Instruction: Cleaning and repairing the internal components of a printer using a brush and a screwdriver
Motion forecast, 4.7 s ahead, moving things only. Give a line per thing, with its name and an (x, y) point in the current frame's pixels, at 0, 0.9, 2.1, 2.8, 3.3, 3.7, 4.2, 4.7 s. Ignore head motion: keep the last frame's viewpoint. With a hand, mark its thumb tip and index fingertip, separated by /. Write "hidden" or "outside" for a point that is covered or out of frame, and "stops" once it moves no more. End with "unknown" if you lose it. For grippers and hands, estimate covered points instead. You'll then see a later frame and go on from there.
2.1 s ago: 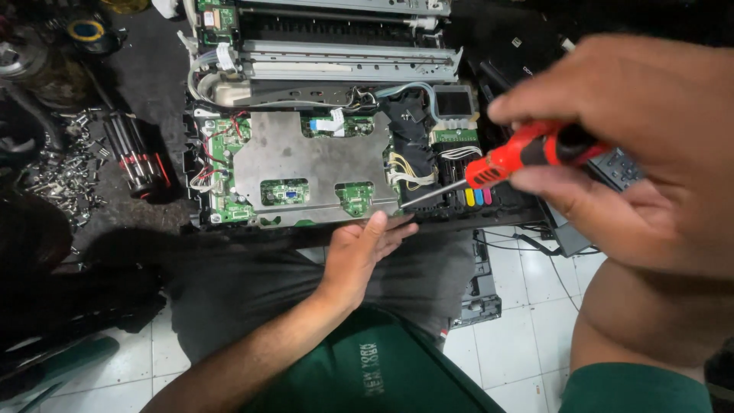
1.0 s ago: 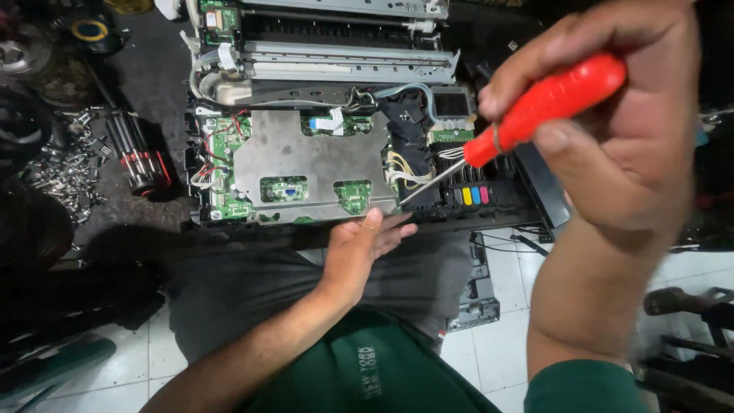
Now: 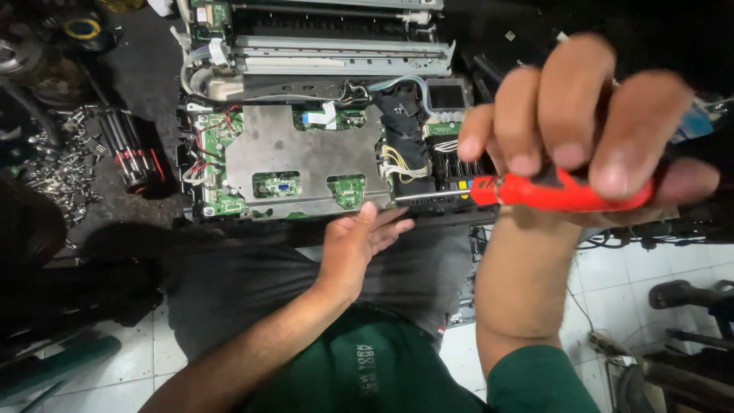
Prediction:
red and black screwdriver: (525, 192) (503, 96) (532, 140) (517, 167) (567, 126) (564, 118) (588, 207) (550, 217)
left hand: (371, 203)/(395, 217) (371, 202)/(390, 214) (370, 203)/(396, 214) (366, 204)/(379, 225) (389, 218)/(399, 181) (387, 212)/(388, 201) (387, 203)/(388, 208) (395, 193)/(396, 197)
right hand: (702, 184)/(606, 188) (607, 41)/(557, 22) (691, 69)/(620, 105) (658, 61)/(628, 83) (676, 71)/(554, 137) (700, 84)/(585, 70) (697, 186)/(605, 175) (603, 181)/(555, 173)

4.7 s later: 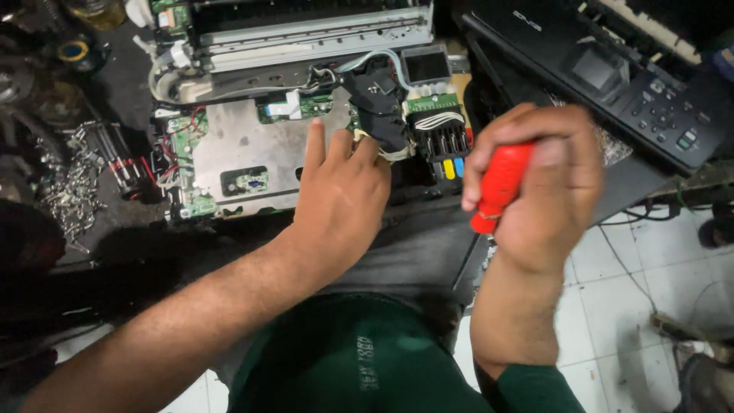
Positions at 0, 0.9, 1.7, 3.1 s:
red and black screwdriver: (497, 195) (572, 149) (406, 98) (478, 65)
left hand: (366, 179)/(370, 183) (353, 232)/(372, 218) (329, 182)/(374, 188) (329, 181)/(367, 196)
right hand: (546, 147)/(507, 142) (603, 212)/(617, 108) (475, 44)/(456, 39) (514, 40)/(506, 26)

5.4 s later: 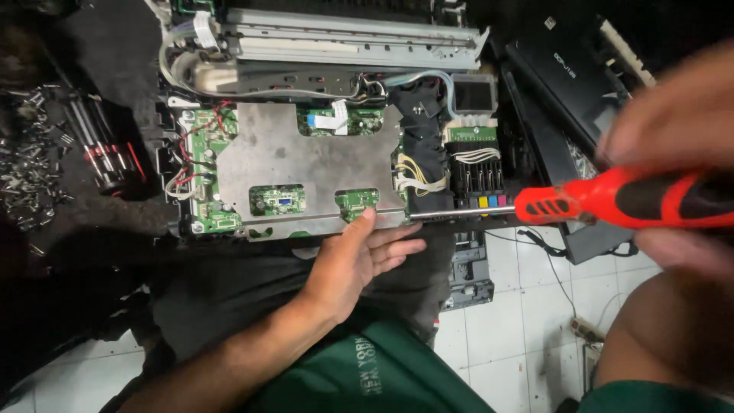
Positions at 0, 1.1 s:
red and black screwdriver: (579, 201) (562, 224)
right hand: (639, 248)/(595, 181) (584, 284)/(568, 180)

